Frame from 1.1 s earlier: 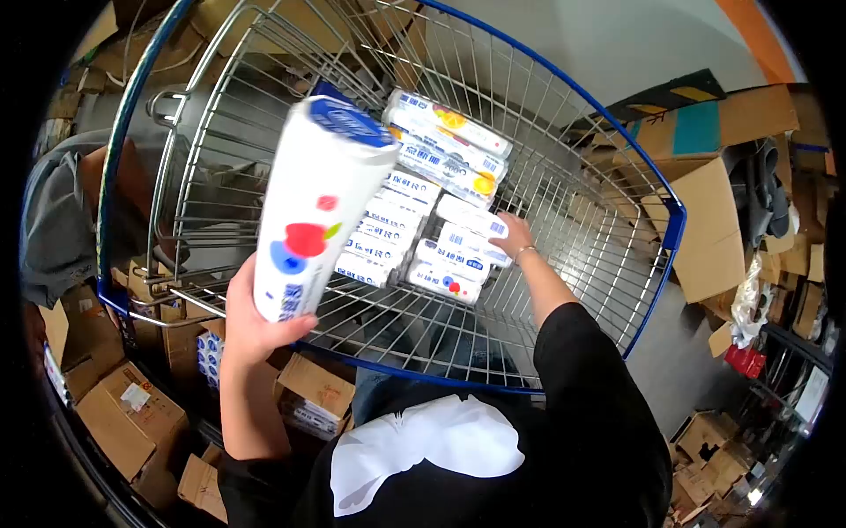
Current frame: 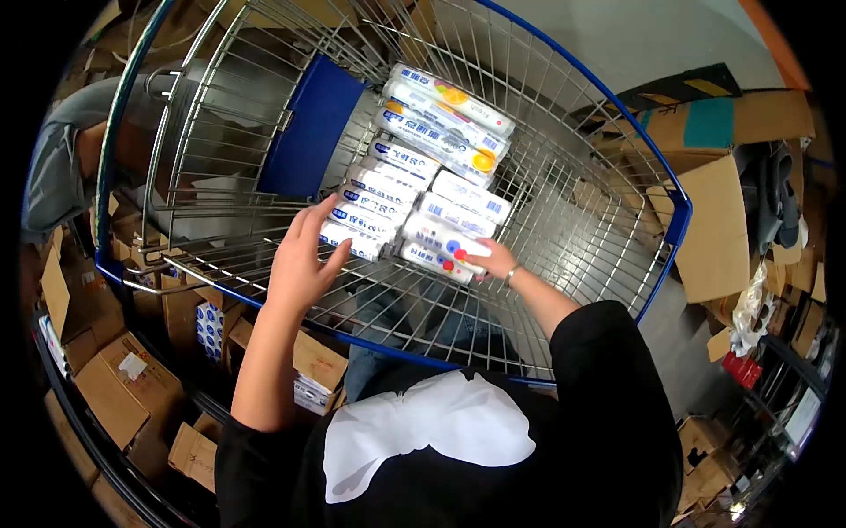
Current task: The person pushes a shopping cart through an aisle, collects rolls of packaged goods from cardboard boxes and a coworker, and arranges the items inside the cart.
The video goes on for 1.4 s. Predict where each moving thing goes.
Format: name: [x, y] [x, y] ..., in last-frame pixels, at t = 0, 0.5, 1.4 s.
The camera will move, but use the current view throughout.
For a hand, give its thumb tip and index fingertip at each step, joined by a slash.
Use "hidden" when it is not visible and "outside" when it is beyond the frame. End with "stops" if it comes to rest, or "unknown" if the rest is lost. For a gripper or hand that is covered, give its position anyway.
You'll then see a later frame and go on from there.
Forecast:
left hand: [348, 241]/[336, 195] [324, 256]/[319, 235] [324, 264]/[321, 247]
right hand: [463, 256]/[470, 239] [492, 205]/[511, 209] [479, 195]/[510, 205]

